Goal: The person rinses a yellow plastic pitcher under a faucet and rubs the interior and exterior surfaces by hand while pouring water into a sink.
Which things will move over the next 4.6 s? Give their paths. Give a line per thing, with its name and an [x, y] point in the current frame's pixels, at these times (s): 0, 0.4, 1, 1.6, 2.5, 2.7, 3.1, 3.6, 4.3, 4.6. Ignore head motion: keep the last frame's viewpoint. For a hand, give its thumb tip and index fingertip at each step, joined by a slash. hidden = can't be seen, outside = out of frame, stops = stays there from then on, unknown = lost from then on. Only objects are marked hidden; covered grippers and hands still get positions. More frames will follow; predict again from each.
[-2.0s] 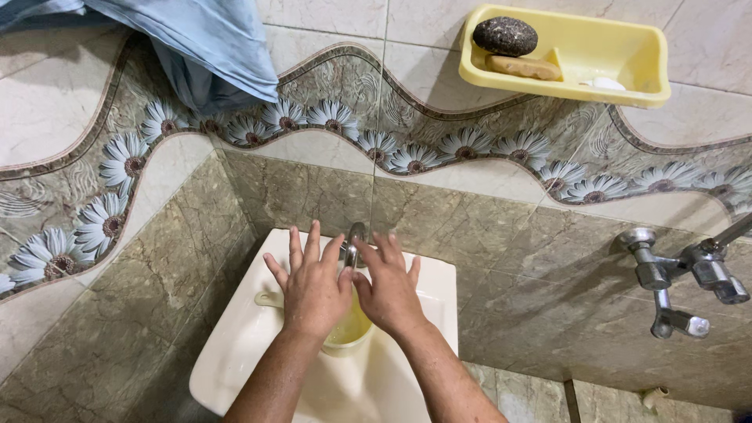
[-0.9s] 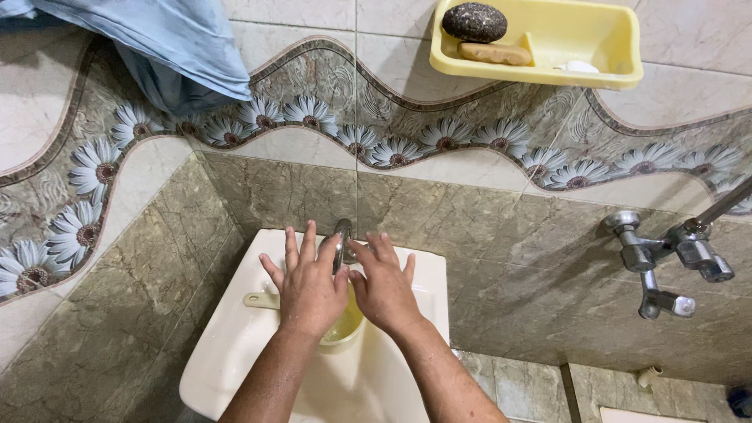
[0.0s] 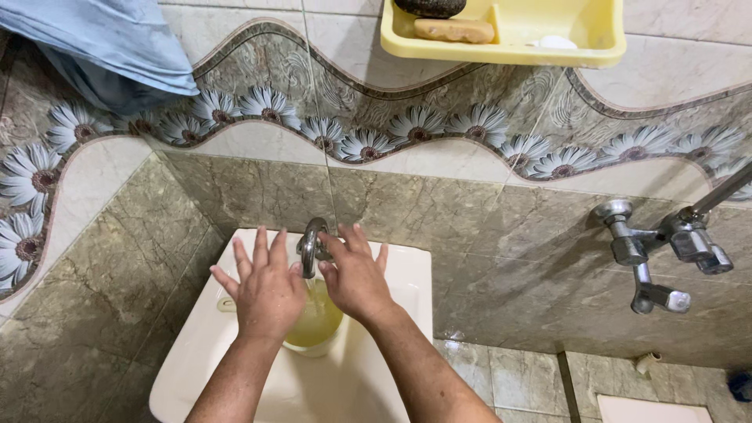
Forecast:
pale yellow plastic pitcher: [313, 320] [313, 320] [313, 320] [313, 320] [313, 320] [313, 320] [313, 320] [324, 300] [169, 364] outside
left hand: [296, 268]/[279, 233] [291, 270]/[273, 239] [299, 277]/[287, 249] [311, 292]/[291, 262] [322, 305]/[297, 268] [319, 308]/[296, 271] [301, 313]/[288, 277] [291, 319]/[280, 285] outside/[31, 246] outside
right hand: [325, 266]/[323, 236] [332, 267]/[329, 238] [331, 272]/[327, 246] [343, 271]/[332, 247] [340, 238]/[347, 237] [342, 233]/[351, 235] [320, 283]/[322, 277] [328, 340]/[320, 335] [195, 359]/[165, 356] outside

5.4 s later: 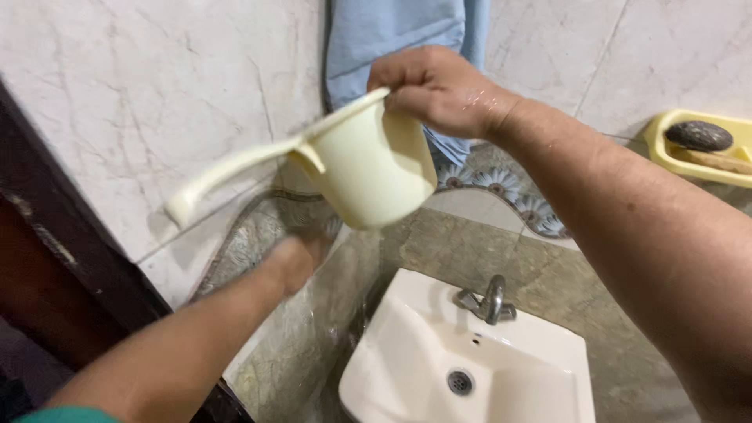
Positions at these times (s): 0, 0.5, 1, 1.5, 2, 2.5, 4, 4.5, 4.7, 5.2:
pale yellow plastic pitcher: [367, 162] [347, 165] [312, 142] [340, 179] [357, 158] [368, 119] [417, 197] [359, 115] [370, 129] [453, 259]
left hand: [293, 280]/[300, 262] [281, 256]/[286, 246] [233, 205]/[245, 186] [247, 292]/[265, 279] [286, 246]/[281, 239] [306, 180]/[319, 166] [330, 274]/[343, 267] [305, 195]/[308, 182] [288, 187]/[308, 169] [311, 326]/[316, 303]
right hand: [396, 100]/[383, 111] [320, 83]/[337, 103] [302, 50]/[309, 62] [319, 107]/[316, 115] [362, 98]/[367, 105] [353, 32]/[347, 43] [414, 143]/[414, 157] [337, 36]/[320, 38] [357, 42]/[350, 55] [421, 190]/[429, 205]

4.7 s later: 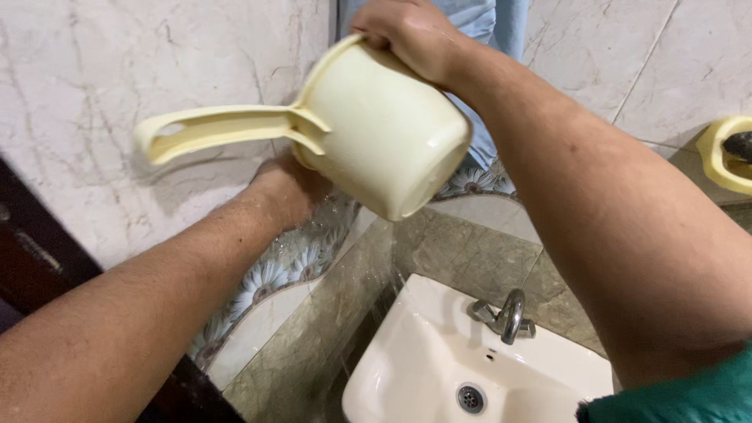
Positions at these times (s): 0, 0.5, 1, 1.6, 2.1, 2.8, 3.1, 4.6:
pale yellow plastic pitcher: [381, 129] [461, 283] [411, 246] [450, 354] [478, 358] [479, 355] [478, 360] [460, 350]
chrome faucet knob: [526, 329] [526, 329] [526, 329] [526, 329] [526, 329] [513, 311] [522, 306] [511, 315]
left hand: [287, 189]/[311, 169] [307, 331]/[315, 307] [366, 294]/[367, 262] [422, 335]/[411, 333] [464, 362]/[454, 350] [492, 396]/[484, 380] [479, 399]/[474, 395] [482, 396]/[477, 394]
right hand: [369, 32]/[362, 46] [430, 203]/[439, 219] [410, 180]/[419, 192] [455, 344]/[455, 339] [479, 400]/[475, 389] [505, 302]/[509, 323] [514, 322]/[517, 308] [490, 334]/[482, 332]

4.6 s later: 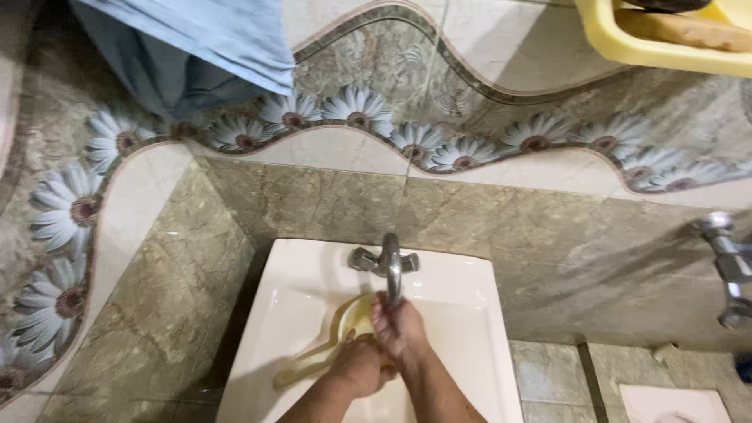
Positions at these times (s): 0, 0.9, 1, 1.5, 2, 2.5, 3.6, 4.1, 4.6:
pale yellow plastic pitcher: [362, 323] [358, 320] [367, 324] [367, 332] [385, 334] [380, 332] stops
left hand: [397, 371]/[392, 366] [397, 342]/[392, 311] [389, 354]/[388, 321] [365, 362]/[366, 340] [376, 359]/[373, 335] [376, 398]/[365, 379] [370, 387]/[373, 348] stops
right hand: [391, 290]/[382, 292] [385, 313]/[378, 307] [390, 305]/[381, 308] [400, 298]/[385, 300] [324, 352]/[315, 353] [373, 374]/[376, 362] [367, 369]/[376, 369] [366, 369]/[370, 370] [366, 371]/[370, 374]

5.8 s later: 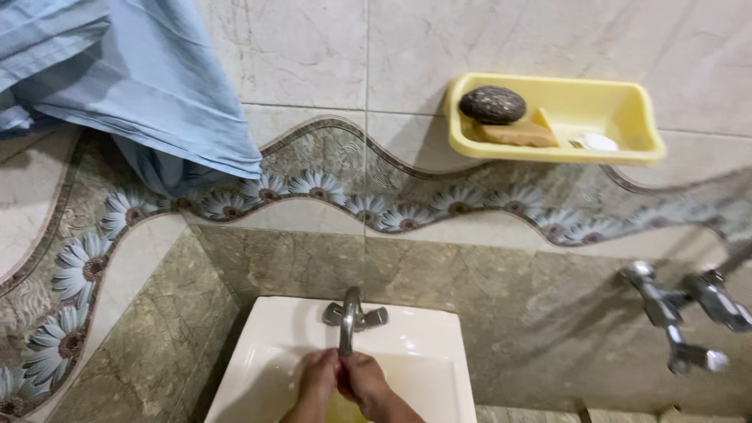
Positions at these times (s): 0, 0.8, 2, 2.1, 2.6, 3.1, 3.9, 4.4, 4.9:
pale yellow plastic pitcher: [343, 405] [343, 405] [362, 394] [370, 398] [411, 366] [405, 391] [415, 420] outside outside
left hand: [335, 348]/[342, 356] [363, 355]/[368, 362] outside outside [428, 380]/[430, 381] [435, 411]/[422, 404] outside outside outside
right hand: [343, 354]/[338, 366] [375, 323]/[377, 315] [400, 350]/[403, 340] [409, 356]/[412, 339] [391, 363]/[391, 331] [395, 350]/[390, 321] [446, 420]/[446, 378] outside outside

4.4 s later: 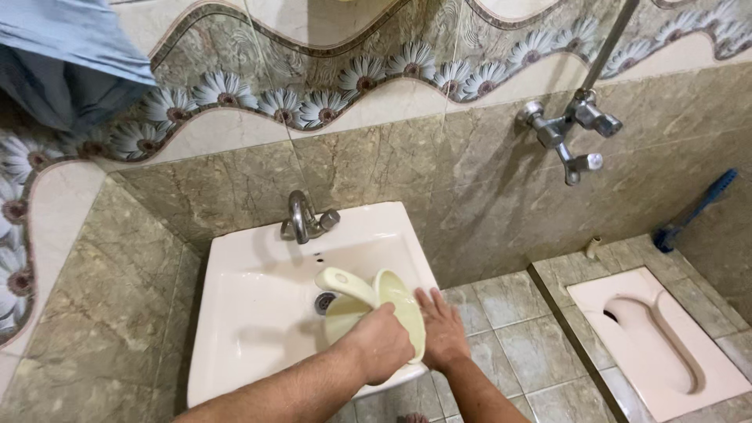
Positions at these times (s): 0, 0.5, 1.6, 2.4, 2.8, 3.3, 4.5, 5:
pale yellow plastic pitcher: [376, 321] [332, 368] [301, 421] outside outside [163, 396] [259, 289] [328, 292]
left hand: [388, 358]/[381, 359] outside/[346, 416] outside outside outside [224, 393]/[199, 394] [290, 301]/[290, 304] [317, 326]/[320, 330]
right hand: [410, 342]/[414, 300] [374, 387]/[384, 354] [389, 386]/[383, 367] outside/[256, 394] outside/[236, 405] [221, 390]/[221, 346] [324, 266]/[319, 274] [328, 214]/[348, 226]

